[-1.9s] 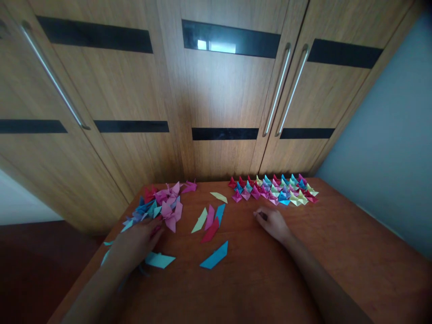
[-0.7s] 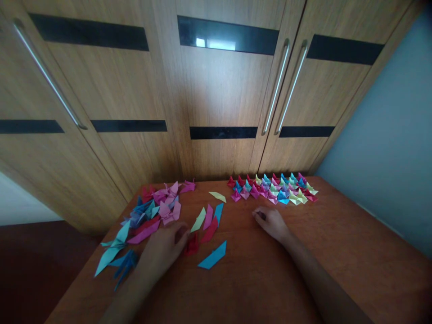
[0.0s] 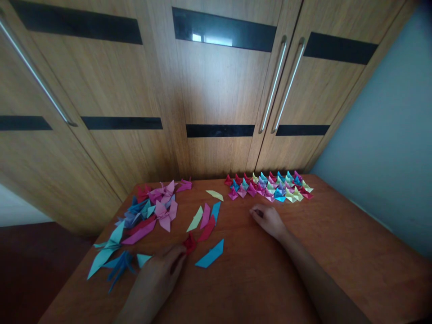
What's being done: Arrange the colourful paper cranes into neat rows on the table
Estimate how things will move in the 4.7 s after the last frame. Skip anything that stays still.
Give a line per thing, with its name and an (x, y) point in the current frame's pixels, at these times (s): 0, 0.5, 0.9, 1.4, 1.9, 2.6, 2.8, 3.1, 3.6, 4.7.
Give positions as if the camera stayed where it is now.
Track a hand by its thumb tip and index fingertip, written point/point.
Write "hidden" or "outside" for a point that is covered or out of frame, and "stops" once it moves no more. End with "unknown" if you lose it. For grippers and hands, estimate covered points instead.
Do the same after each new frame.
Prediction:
small red paper crane: (190, 243) (208, 231) (249, 208) (268, 196) (267, 199) (260, 197) stops
left hand: (181, 255)/(188, 254) (202, 242)/(207, 240) (247, 211)/(250, 214) (262, 200)/(263, 204) (263, 203)/(265, 203) (210, 230)/(216, 231) (203, 231)/(210, 230) (204, 232)/(212, 231) (206, 234)/(212, 234) (177, 211)/(180, 208)
right hand: (252, 211)/(253, 216) (255, 211)/(254, 214) (266, 211)/(264, 214) (271, 211)/(270, 214) (270, 210)/(269, 214) (261, 209)/(258, 206) (263, 209)/(259, 206) (264, 209)/(260, 206) (263, 207)/(260, 204) (261, 211)/(257, 208)

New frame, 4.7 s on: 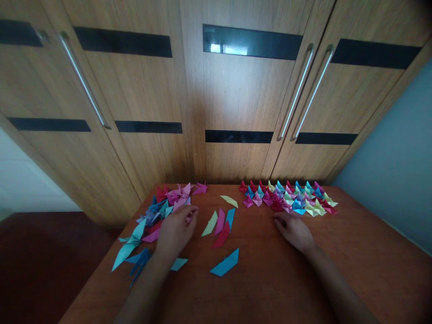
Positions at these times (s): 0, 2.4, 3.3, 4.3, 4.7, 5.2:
small mint paper crane: (164, 210) hidden (238, 236) (247, 243) (248, 247) (249, 247)
left hand: (195, 213)/(197, 210) (159, 195)/(162, 198) (227, 236)/(231, 238) (238, 243)/(243, 247) (240, 251)/(247, 249) (243, 258)/(250, 262)
right hand: (277, 221)/(273, 217) (277, 221)/(273, 217) (247, 240)/(242, 236) (253, 235)/(250, 238) stops

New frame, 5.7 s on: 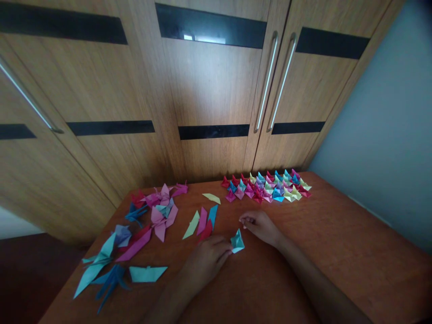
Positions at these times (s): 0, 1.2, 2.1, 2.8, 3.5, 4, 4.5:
small mint paper crane: (237, 243) (246, 209) (247, 200) stops
left hand: (229, 252)/(234, 257) (246, 216)/(248, 220) (237, 210)/(239, 206) (166, 213)/(167, 209) (161, 210)/(162, 210) (159, 219)/(166, 211) (164, 211)/(167, 210)
right hand: (243, 221)/(240, 224) (258, 218)/(259, 223) (256, 219)/(257, 223) (252, 221)/(252, 225) stops

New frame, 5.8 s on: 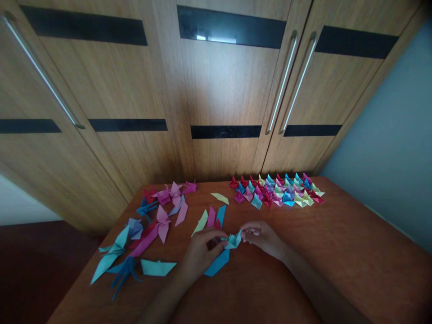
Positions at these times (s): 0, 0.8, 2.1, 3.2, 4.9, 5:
small mint paper crane: (233, 240) (236, 238) (248, 203) stops
large blue paper crane: (126, 269) (126, 269) (126, 269) (126, 269) (126, 269) (148, 263)
large mint paper crane: (113, 251) (113, 251) (113, 251) (113, 251) hidden (128, 251)
left hand: (227, 243)/(229, 240) (231, 243)/(235, 243) (249, 209)/(251, 210) (195, 240)/(202, 242) unknown
right hand: (241, 235)/(239, 238) (248, 227)/(246, 231) (258, 223)/(253, 225) (219, 234)/(217, 218) (221, 232)/(213, 225) (221, 232)/(214, 225)

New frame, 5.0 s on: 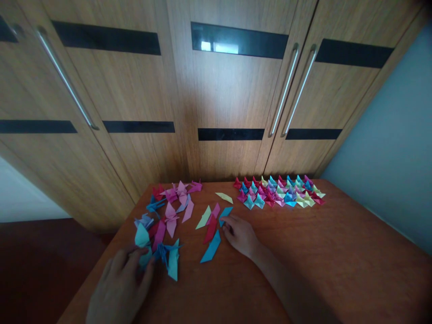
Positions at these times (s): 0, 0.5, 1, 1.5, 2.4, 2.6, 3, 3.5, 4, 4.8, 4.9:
large blue paper crane: (161, 253) (200, 229) (230, 221) (230, 219) (230, 212) (229, 213) (227, 216) stops
left hand: (155, 261)/(153, 255) (190, 231)/(191, 234) (225, 223)/(229, 225) (227, 222)/(228, 225) (222, 217)/(224, 219) (224, 218)/(224, 216) (226, 221)/(225, 219) (224, 220)/(223, 220) (225, 218)/(223, 220) (227, 222)/(223, 222) (227, 222)/(224, 222)
right hand: (227, 228)/(219, 221) (234, 213)/(226, 216) (232, 222)/(228, 223) (236, 221)/(234, 223) (241, 210)/(241, 217) (238, 213)/(237, 216) (234, 216)/(234, 220) (233, 217)/(232, 221) (235, 214)/(233, 215) (236, 215)/(235, 215) (237, 215)/(237, 215)

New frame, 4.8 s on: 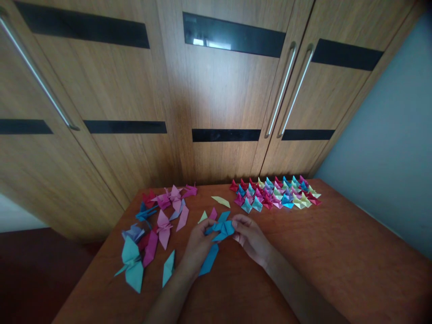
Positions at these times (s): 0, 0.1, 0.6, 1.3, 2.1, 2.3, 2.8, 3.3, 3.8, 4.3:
large blue paper crane: (223, 229) (224, 229) (228, 229) (228, 231) (224, 223) (223, 223) (226, 222) (228, 220) (251, 216) (251, 216)
left hand: (226, 230)/(221, 231) (226, 230)/(222, 231) (228, 232)/(224, 230) (228, 232)/(226, 231) (217, 225)/(216, 228) stops
right hand: (235, 223)/(234, 222) (236, 222)/(235, 222) (238, 218)/(234, 216) (230, 224)/(228, 225) (239, 214)/(232, 217) (234, 223)/(232, 220) (234, 225)/(234, 233) (237, 219)/(239, 228) (261, 217)/(263, 221) (257, 219)/(261, 222)

